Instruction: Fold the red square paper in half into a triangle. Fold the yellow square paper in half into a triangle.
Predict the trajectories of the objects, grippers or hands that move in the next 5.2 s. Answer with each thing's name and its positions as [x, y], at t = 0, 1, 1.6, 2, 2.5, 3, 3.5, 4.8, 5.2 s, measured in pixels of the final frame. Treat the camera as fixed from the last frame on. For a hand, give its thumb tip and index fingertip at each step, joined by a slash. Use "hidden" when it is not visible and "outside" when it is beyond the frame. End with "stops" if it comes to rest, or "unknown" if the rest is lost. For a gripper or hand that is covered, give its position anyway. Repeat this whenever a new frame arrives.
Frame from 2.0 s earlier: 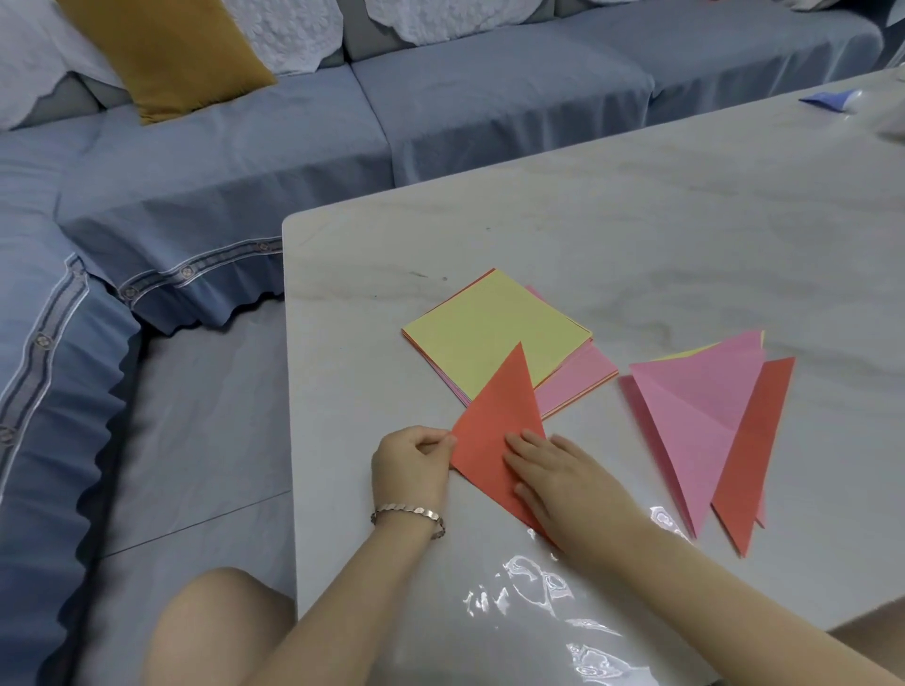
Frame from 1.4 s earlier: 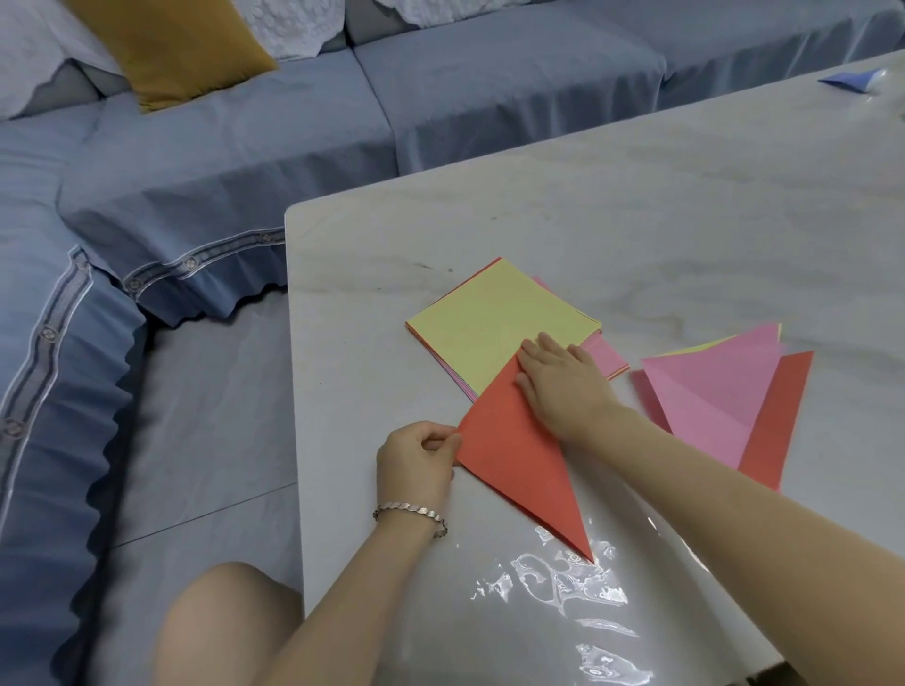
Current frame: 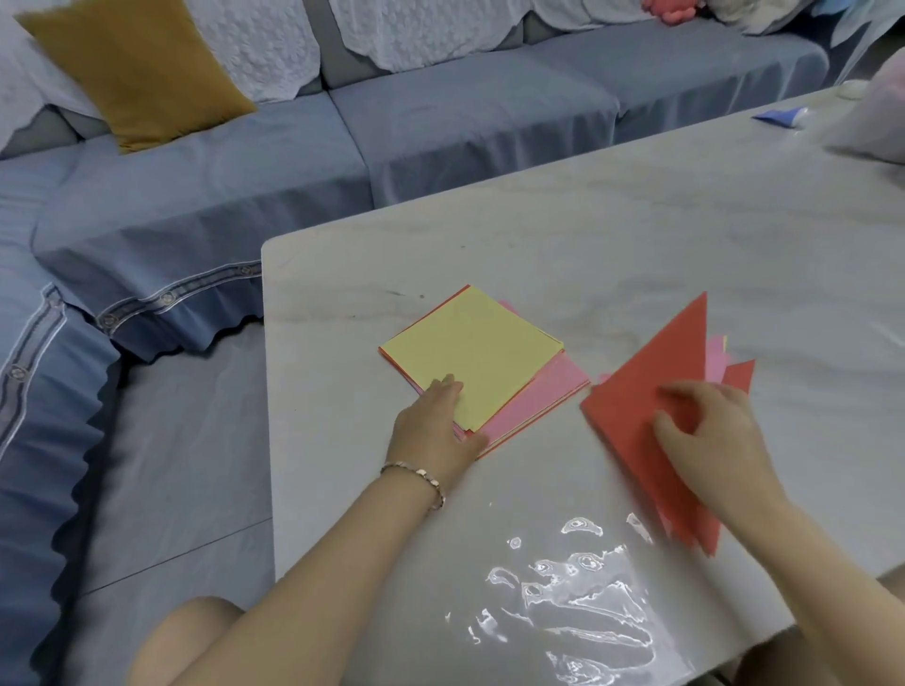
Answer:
red paper sheet: [658, 400] [622, 415] stops
yellow paper sheet: [471, 352] [482, 417] [495, 457] [493, 454] [484, 453] [498, 477] [499, 482] [470, 445] [484, 473]
left hand: [484, 426]/[462, 376] [520, 465]/[491, 481] [461, 419]/[427, 390] [447, 411]/[448, 409] [442, 425]/[456, 433] [477, 434]/[482, 397] [476, 436]/[487, 407] [426, 445]/[431, 447] [425, 464]/[434, 466]
right hand: [655, 415]/[649, 386] [512, 483]/[506, 490] [508, 531]/[499, 532] [505, 529]/[500, 533] [511, 432]/[510, 436] [508, 428]/[516, 420] [510, 429]/[512, 409] [462, 472]/[454, 470] [511, 440]/[515, 435]

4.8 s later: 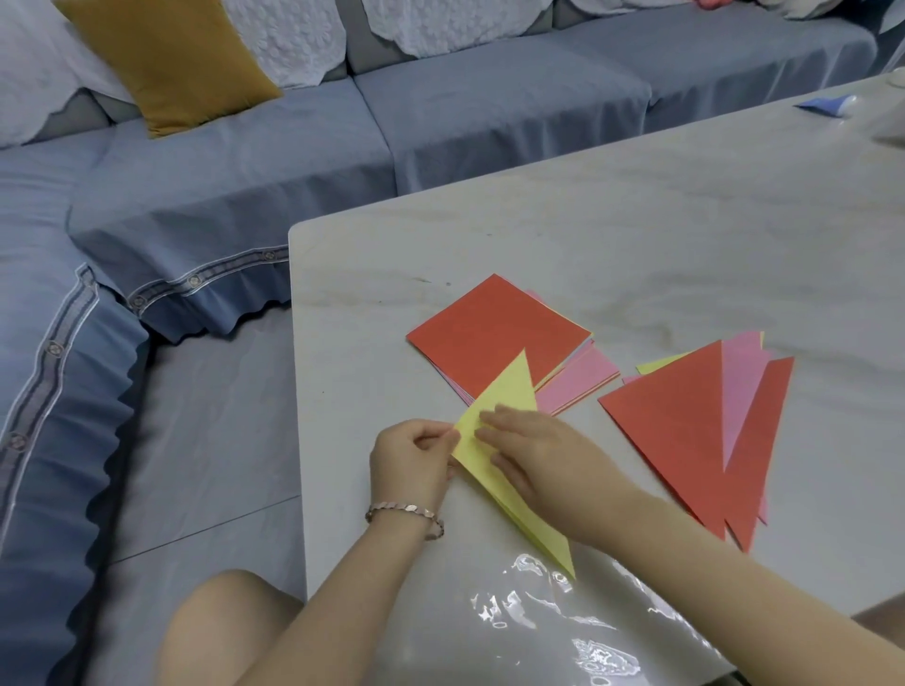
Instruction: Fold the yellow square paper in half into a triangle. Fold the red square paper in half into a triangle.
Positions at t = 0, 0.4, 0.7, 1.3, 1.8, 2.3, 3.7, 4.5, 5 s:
yellow paper sheet: [502, 431] [510, 456] [511, 453] [514, 455] [568, 419] [693, 384] [696, 402] stops
red paper sheet: [492, 331] [492, 331] [492, 331] [492, 331] [492, 331] [499, 335] [494, 452] [515, 445] [524, 443]
left hand: [454, 431]/[460, 432] [451, 450]/[461, 452] [450, 453]/[461, 453] [449, 453]/[460, 452] [493, 416]/[498, 415] [513, 407]/[497, 372] [461, 433]/[440, 407] [482, 416]/[502, 431] [501, 420]/[510, 387]
right hand: [492, 458]/[483, 457] [539, 430]/[541, 425] [524, 379]/[516, 352] [549, 544]/[529, 416] [566, 440]/[559, 422] [666, 433]/[659, 408] [532, 511]/[529, 524] [535, 439]/[536, 446] [541, 422]/[546, 428]

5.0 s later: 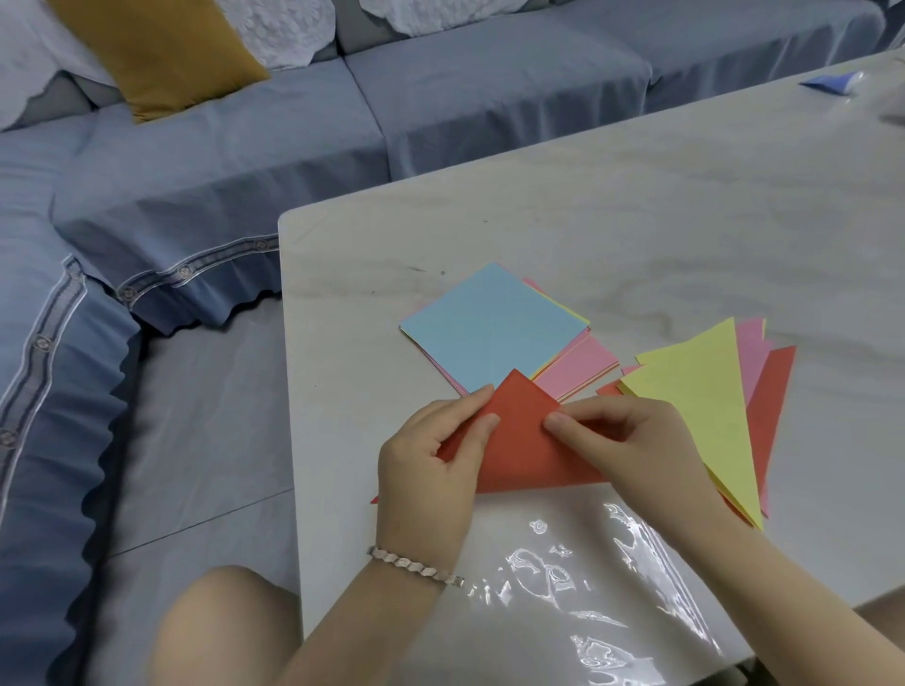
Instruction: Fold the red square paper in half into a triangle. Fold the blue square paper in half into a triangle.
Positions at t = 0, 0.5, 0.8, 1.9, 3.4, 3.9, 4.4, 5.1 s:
red paper sheet: [519, 444] [529, 468] [525, 473] [504, 454] [513, 436] [716, 379] [708, 398] [708, 398]
blue paper sheet: [492, 325] [492, 325] [492, 325] [492, 325] [492, 325] [502, 328] [505, 339] [516, 433]
left hand: [497, 415]/[505, 382] [499, 415]/[517, 389] [496, 424]/[516, 399] [446, 439]/[453, 439] [443, 438]/[447, 433] [509, 399]/[492, 357] [483, 381]/[483, 389] [471, 399]/[436, 365]
right hand: [538, 417]/[543, 424] [537, 408]/[533, 392] [538, 417]/[534, 405] [530, 445]/[542, 465] [520, 545]/[527, 409] [708, 422]/[709, 387] [576, 442]/[557, 416] [545, 504]/[538, 516]

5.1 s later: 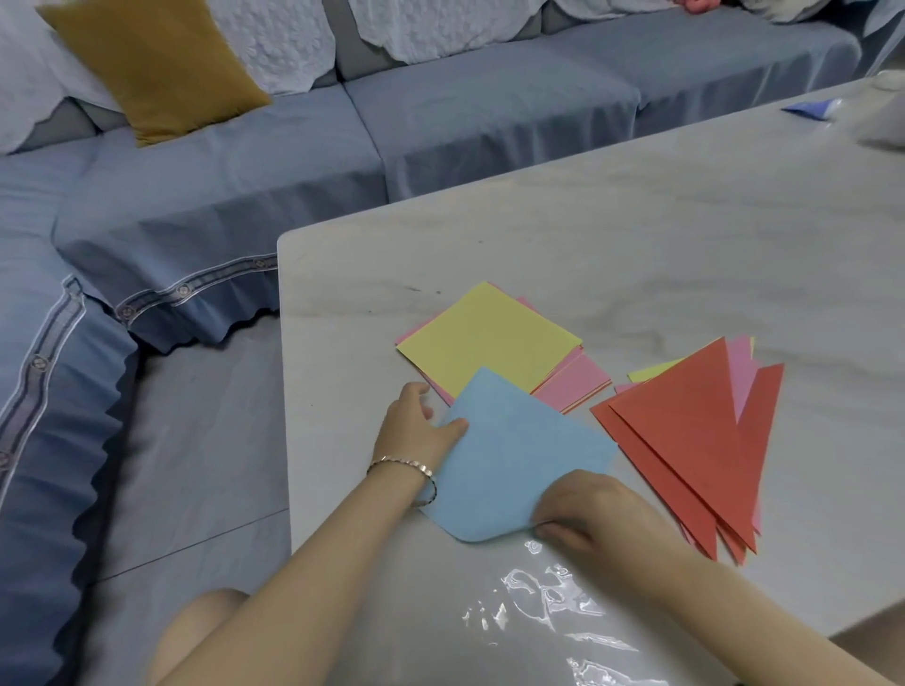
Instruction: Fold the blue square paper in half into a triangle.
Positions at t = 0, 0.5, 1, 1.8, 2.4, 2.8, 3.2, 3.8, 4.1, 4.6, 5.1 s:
blue paper sheet: [509, 453] [511, 451] [514, 480] [535, 504] [539, 507] [543, 512] [546, 567] [509, 462] [511, 478] [518, 484] [517, 485]
left hand: [466, 418]/[431, 384] [459, 422]/[468, 426] [473, 440]/[495, 448] [497, 451]/[513, 426] [499, 453]/[524, 426] [509, 462]/[530, 437] [522, 496]/[528, 497] [457, 477]/[462, 479] stops
right hand: [539, 523]/[533, 535] [536, 504]/[533, 512] [537, 441]/[537, 454] [537, 448]/[543, 437] [543, 450]/[544, 433] [542, 462]/[544, 457] [522, 502]/[516, 502] [519, 520]/[521, 537] [539, 469]/[561, 501] [519, 389]/[518, 378] [543, 488]/[540, 375]

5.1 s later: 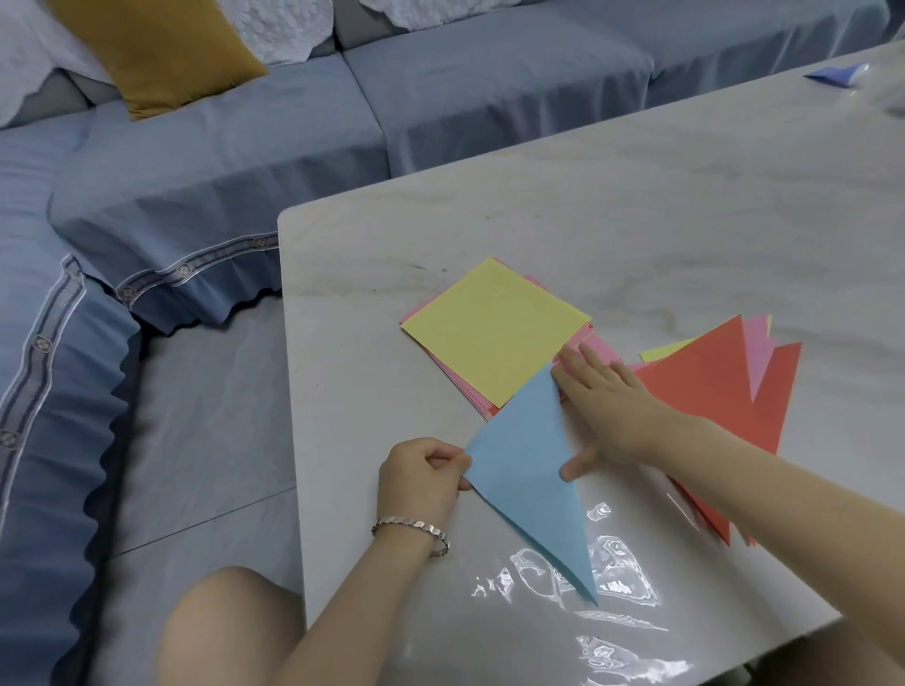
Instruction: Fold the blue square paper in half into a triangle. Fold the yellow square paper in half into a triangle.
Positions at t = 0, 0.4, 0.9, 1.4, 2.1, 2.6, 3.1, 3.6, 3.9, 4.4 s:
blue paper sheet: [527, 465] [533, 469] [537, 472] [614, 391] [714, 396] stops
yellow paper sheet: [493, 325] [493, 325] [493, 325] [493, 325] [497, 324] [506, 347] [516, 442] [516, 444] [519, 442] [532, 463]
left hand: [463, 460]/[471, 462] [462, 460]/[470, 462] [464, 459]/[470, 460] [496, 403]/[498, 405] [500, 390]/[486, 381] [491, 402]/[484, 427] [475, 422]/[471, 412] [473, 389]/[478, 397] [479, 422]/[493, 434] [516, 418]/[525, 393]
right hand: [553, 469]/[550, 355] [568, 548]/[558, 406] [577, 604]/[559, 442] [622, 421]/[615, 400] [593, 448]/[568, 447] [594, 445]/[578, 414] [545, 512]/[531, 523] [534, 516]/[530, 530] [537, 433]/[545, 443] [541, 422]/[547, 426]

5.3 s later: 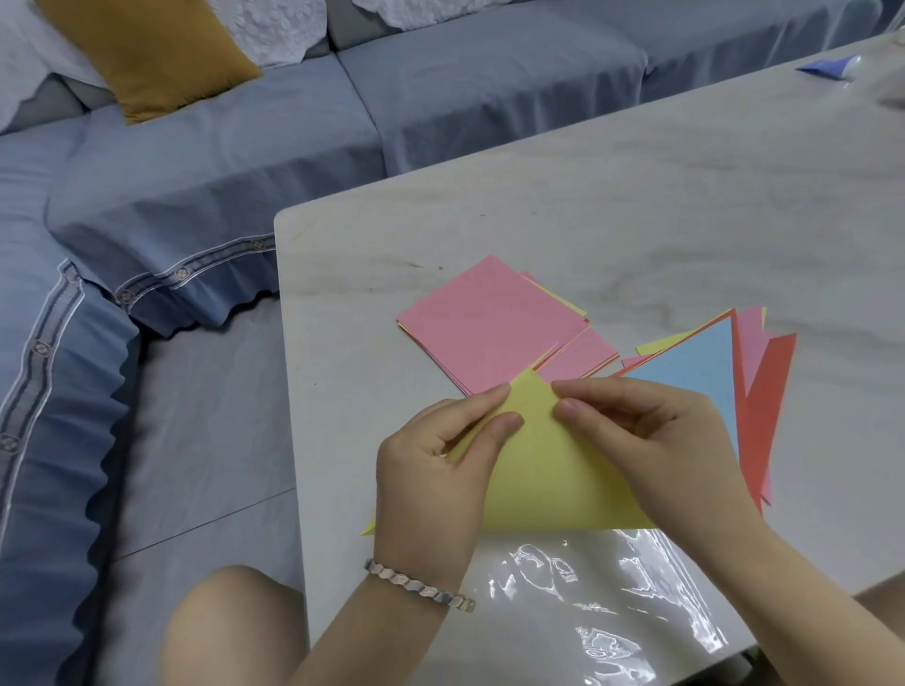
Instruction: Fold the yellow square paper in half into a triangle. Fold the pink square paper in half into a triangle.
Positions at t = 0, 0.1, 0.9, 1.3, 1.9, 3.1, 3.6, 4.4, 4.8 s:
yellow paper sheet: [540, 470] [541, 471] [533, 491] [546, 472] [519, 460] [519, 454] [575, 427] [690, 405] [690, 405]
pink paper sheet: [489, 321] [489, 321] [489, 321] [489, 321] [489, 321] [489, 321] [489, 321] [495, 328] [511, 377]
left hand: [521, 415]/[528, 389] [523, 415]/[530, 389] [532, 431]/[533, 394] [486, 437]/[489, 436] [451, 448]/[460, 448] [452, 448]/[459, 448] [485, 416]/[494, 415] [468, 383]/[469, 389] [518, 459]/[507, 455]
right hand: [547, 405]/[549, 396] [548, 407]/[551, 398] [538, 428]/[527, 429] [519, 396]/[507, 395] [542, 416]/[546, 408] [559, 581]/[547, 430] [598, 442]/[587, 426] [569, 433]/[553, 428] [538, 477]/[530, 414]

